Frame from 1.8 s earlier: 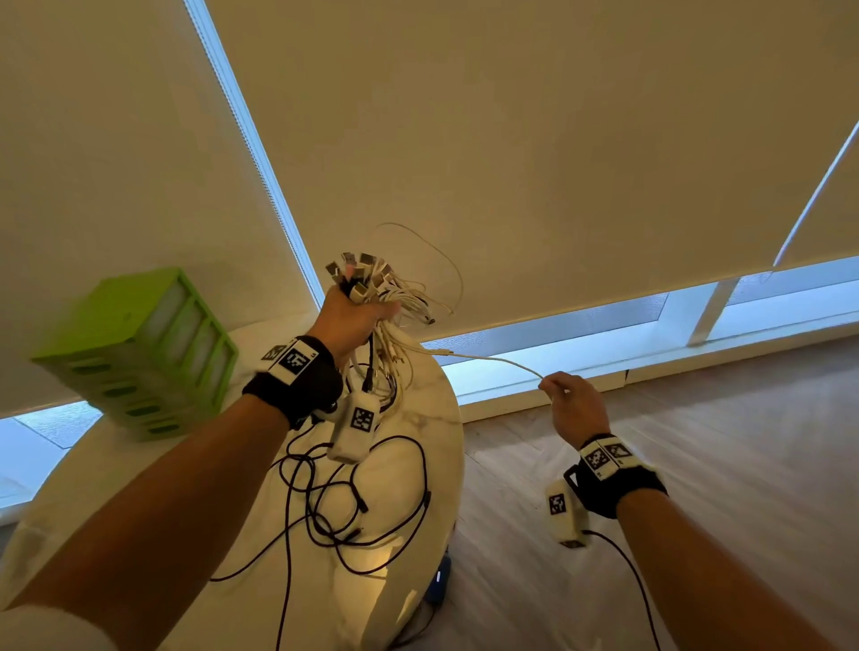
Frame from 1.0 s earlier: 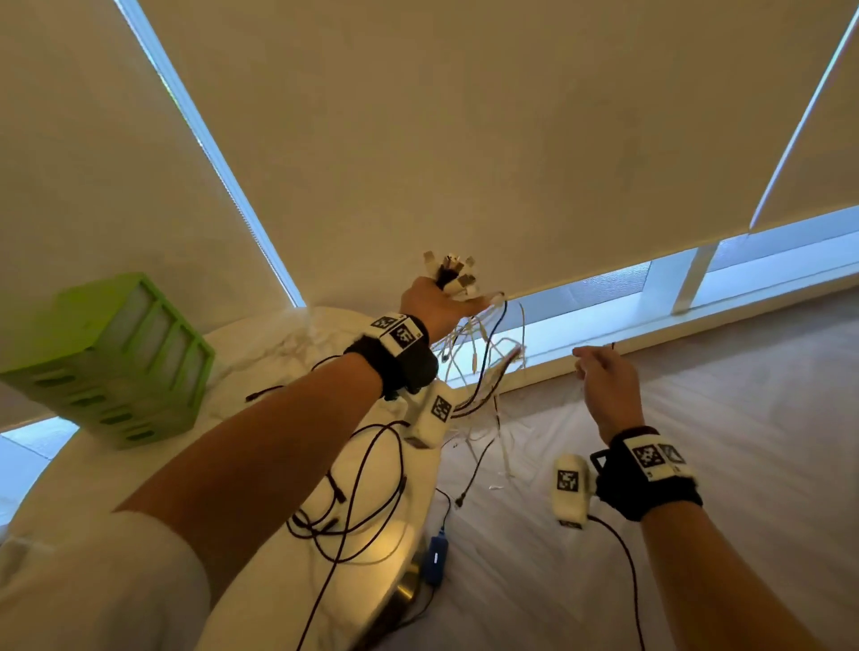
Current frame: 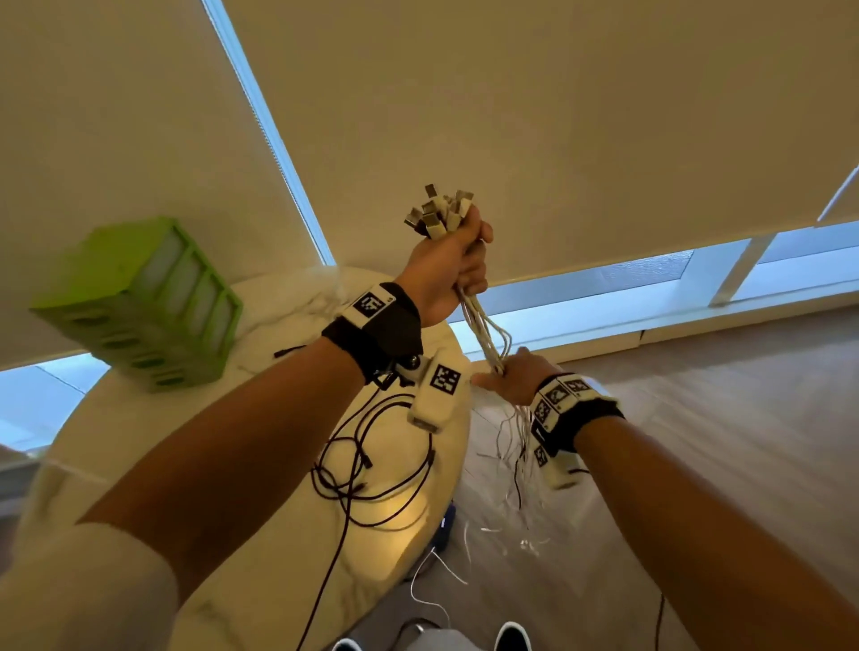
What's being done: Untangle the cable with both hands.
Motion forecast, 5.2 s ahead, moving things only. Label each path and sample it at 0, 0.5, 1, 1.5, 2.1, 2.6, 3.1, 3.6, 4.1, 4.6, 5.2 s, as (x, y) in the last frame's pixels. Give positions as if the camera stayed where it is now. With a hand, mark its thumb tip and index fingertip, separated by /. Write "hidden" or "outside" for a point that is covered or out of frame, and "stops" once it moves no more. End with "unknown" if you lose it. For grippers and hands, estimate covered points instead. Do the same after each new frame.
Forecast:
bundle of mostly white USB cables: (486, 338) (502, 325) (421, 395) (324, 436) (244, 478) (253, 491) (253, 513) (247, 512) (290, 511) (256, 512) (261, 502)
thick black cable: (369, 463) (369, 463) (369, 463) (369, 463) (369, 463) (369, 463) (369, 463) (316, 406) (280, 414) (294, 410) (259, 410)
left hand: (475, 210)/(486, 245) (463, 216)/(449, 264) (393, 292)/(392, 325) (298, 355)/(300, 351) (213, 376)/(213, 368) (232, 389)/(228, 392) (195, 413)/(196, 417) (174, 420)/(181, 423) (208, 404)/(217, 401) (185, 396)/(202, 400) (204, 396)/(223, 396)
right hand: (470, 378)/(494, 388) (520, 353)/(530, 365) (413, 278)/(410, 285) (226, 333)/(240, 343) (123, 366)/(149, 379) (163, 352)/(173, 368) (354, 475)/(351, 472) (304, 399)/(312, 393) (279, 441)/(275, 441) (350, 322)/(343, 324) (209, 335)/(200, 355)

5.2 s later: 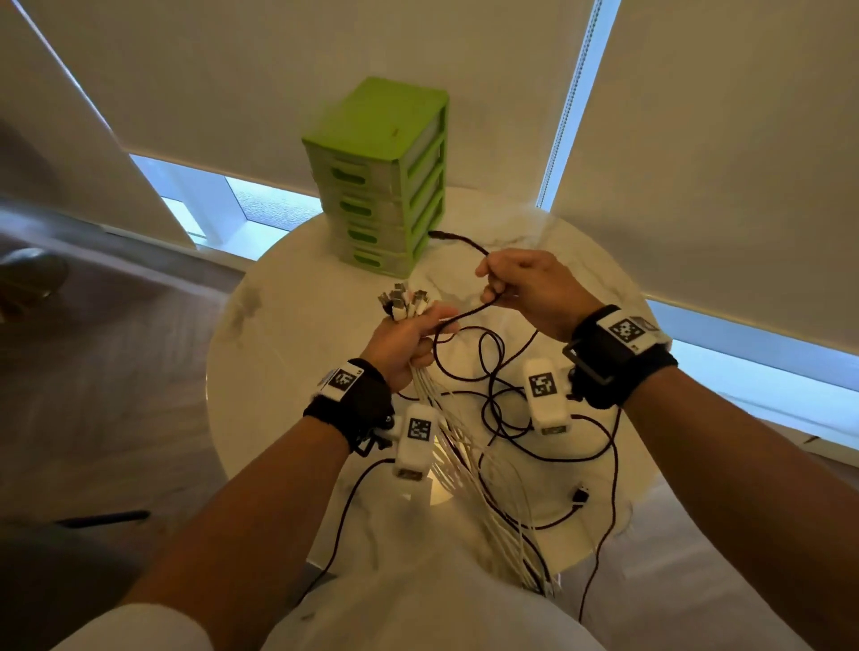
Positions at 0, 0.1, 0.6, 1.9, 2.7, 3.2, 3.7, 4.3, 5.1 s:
bundle of mostly white USB cables: (456, 443) (456, 435) (459, 433) (488, 423) (472, 412) (519, 438) (488, 425) (499, 490) (420, 380)
thick black cable: (489, 352) (489, 352) (499, 389) (497, 363) (507, 359) (611, 322) (530, 234) (563, 259) (446, 203)
left hand: (442, 310)/(458, 319) (431, 313)/(445, 310) (438, 299)/(450, 320) (485, 298)/(494, 298) (470, 269)/(485, 251) (580, 330)/(580, 337) (492, 248)/(526, 220) (529, 327)/(544, 327) (372, 175)/(373, 159)
right hand: (492, 256)/(478, 274) (482, 283)/(474, 298) (462, 335)/(455, 328) (450, 258)/(454, 280) (545, 311)/(545, 324) (571, 236)/(569, 221) (592, 371)/(589, 402) (680, 256)/(693, 204) (564, 286)/(570, 284)

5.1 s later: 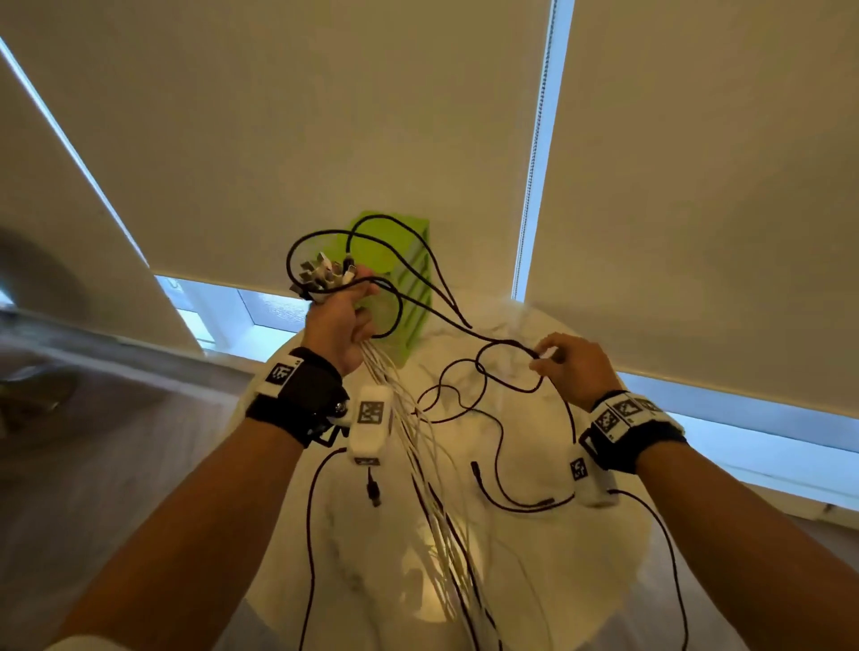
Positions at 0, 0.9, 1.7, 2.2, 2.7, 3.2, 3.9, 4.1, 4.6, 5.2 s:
bundle of mostly white USB cables: (413, 450) (402, 442) (402, 407) (374, 423) (408, 391) (399, 381) (394, 405) (425, 422) (446, 358) (463, 350)
thick black cable: (429, 302) (428, 318) (432, 298) (406, 288) (431, 308) (444, 303) (430, 296) (491, 290) (487, 248) (517, 243)
left hand: (368, 287)/(369, 277) (424, 289)/(420, 278) (370, 264)/(377, 271) (352, 276)/(360, 286) (381, 229)/(399, 230) (350, 214)/(377, 215) (356, 232)/(376, 232) (444, 286)/(458, 283) (441, 179)/(455, 191) (456, 155)/(474, 165)
right hand: (531, 363)/(535, 361) (456, 323)/(461, 326) (477, 354)/(472, 353) (529, 272)/(525, 272) (422, 355)/(417, 327) (402, 359)/(393, 361) (436, 326)/(428, 338) (471, 226)/(457, 230) (456, 358)/(458, 333) (531, 277)/(535, 290)

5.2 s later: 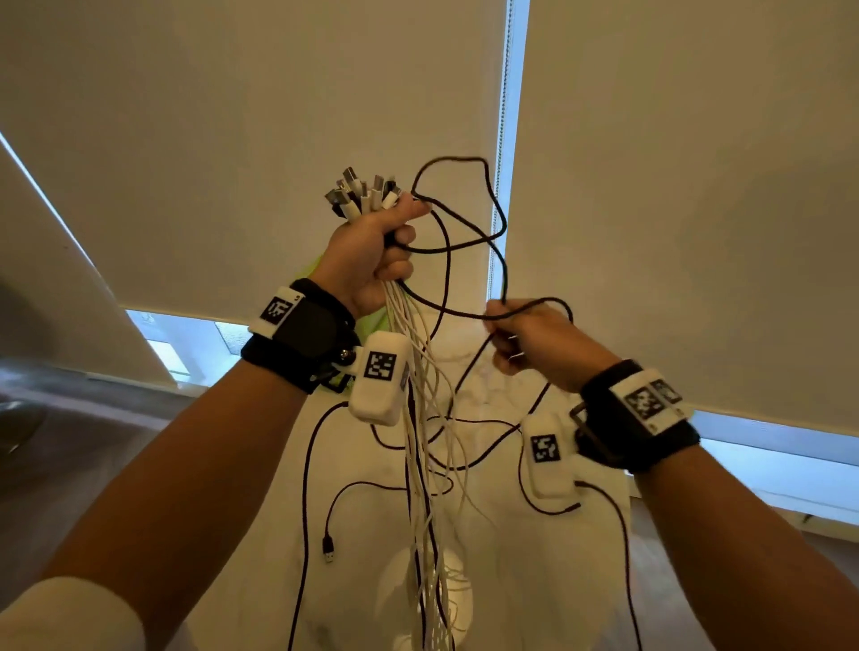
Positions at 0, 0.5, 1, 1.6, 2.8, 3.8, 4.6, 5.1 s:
bundle of mostly white USB cables: (421, 389) (550, 381) (739, 493) (738, 438) (396, 541) (287, 557) stops
thick black cable: (470, 282) (689, 288) (804, 573) (766, 549) hidden hidden hidden hidden
left hand: (405, 198)/(425, 208) (592, 204)/(605, 220) (777, 321)/(783, 359) (740, 298)/(767, 344) (362, 440)/(358, 440) (282, 481)/(277, 456) (277, 493)/(257, 477) (288, 480)/(270, 472)
right hand: (486, 314)/(489, 328) (808, 274)/(802, 310) (787, 409)/(768, 373) (689, 459)/(697, 449) (300, 407)/(299, 419) (263, 435)/(250, 434) (249, 461)/(226, 438) (256, 449)/(241, 446)

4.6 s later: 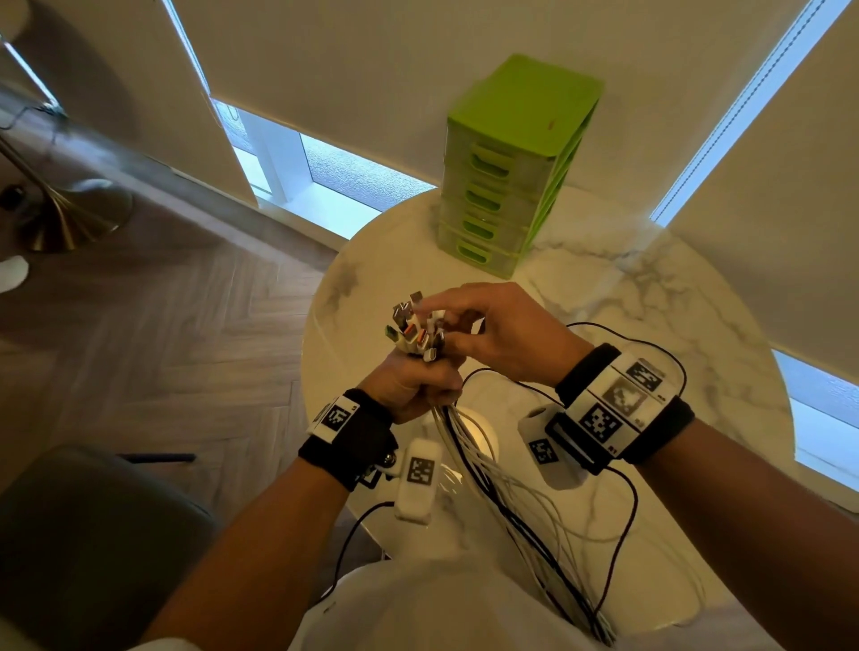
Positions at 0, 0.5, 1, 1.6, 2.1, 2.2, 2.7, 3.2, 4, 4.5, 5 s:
bundle of mostly white USB cables: (476, 456) (477, 455) (471, 441) (443, 459) (460, 451) (466, 453) (476, 454) (473, 450) (503, 416) (506, 395) (473, 379)
thin black cable: (597, 326) (597, 326) (597, 326) (577, 329) (564, 328) (573, 331) (504, 377) (495, 385) (534, 335) (543, 336) (585, 321)
left hand: (463, 381)/(447, 358) (471, 368)/(457, 355) (465, 329)/(482, 350) (405, 340)/(425, 345) (418, 317)/(437, 331) (424, 313)/(436, 337) (469, 341)/(461, 327) (462, 340)/(456, 338) (503, 295)/(497, 301) (495, 224)/(508, 248) (440, 159)/(472, 178)
right hand: (437, 337)/(411, 302) (443, 323)/(424, 315) (428, 304)/(426, 302) (469, 366)/(472, 368) (438, 356)/(434, 342) (444, 366)/(435, 347) (453, 278)/(450, 280) (427, 309)/(423, 296) (429, 264)/(422, 253) (517, 234)/(489, 220) (645, 332)/(658, 358)

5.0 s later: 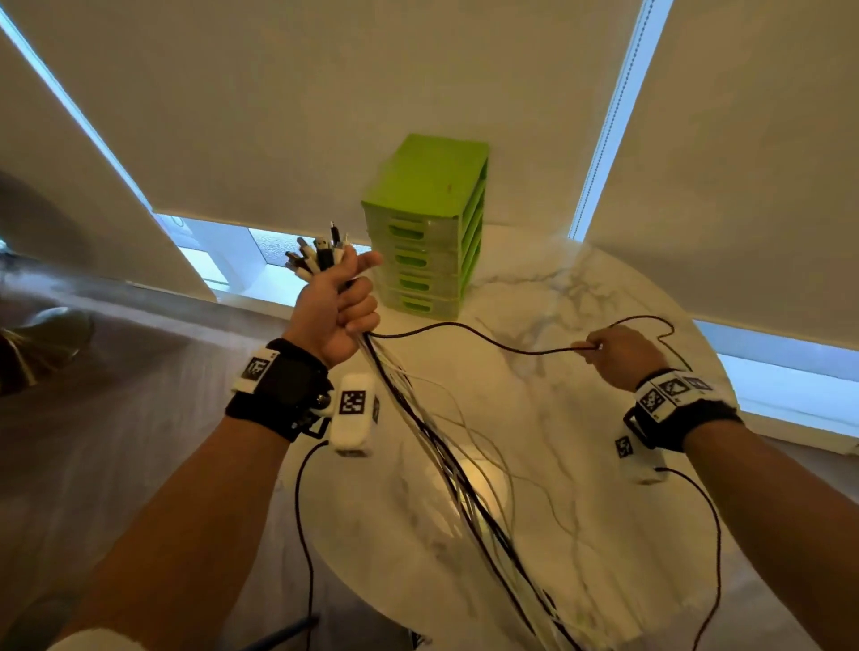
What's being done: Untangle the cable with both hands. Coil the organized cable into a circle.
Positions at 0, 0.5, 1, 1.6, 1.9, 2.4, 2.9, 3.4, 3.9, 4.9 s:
bundle of mostly white USB cables: (423, 430) (589, 503) (853, 611) outside outside (858, 469) outside outside outside outside
thin black cable: (517, 350) (706, 492) outside hidden hidden hidden hidden hidden hidden hidden
left hand: (351, 248)/(379, 259) (634, 318)/(655, 337) outside outside outside (847, 317)/outside (847, 244)/outside outside outside outside
right hand: (577, 345)/(594, 366) (742, 415)/(729, 421) outside/(858, 471) outside (857, 524)/outside outside (804, 559)/(830, 591) outside outside outside

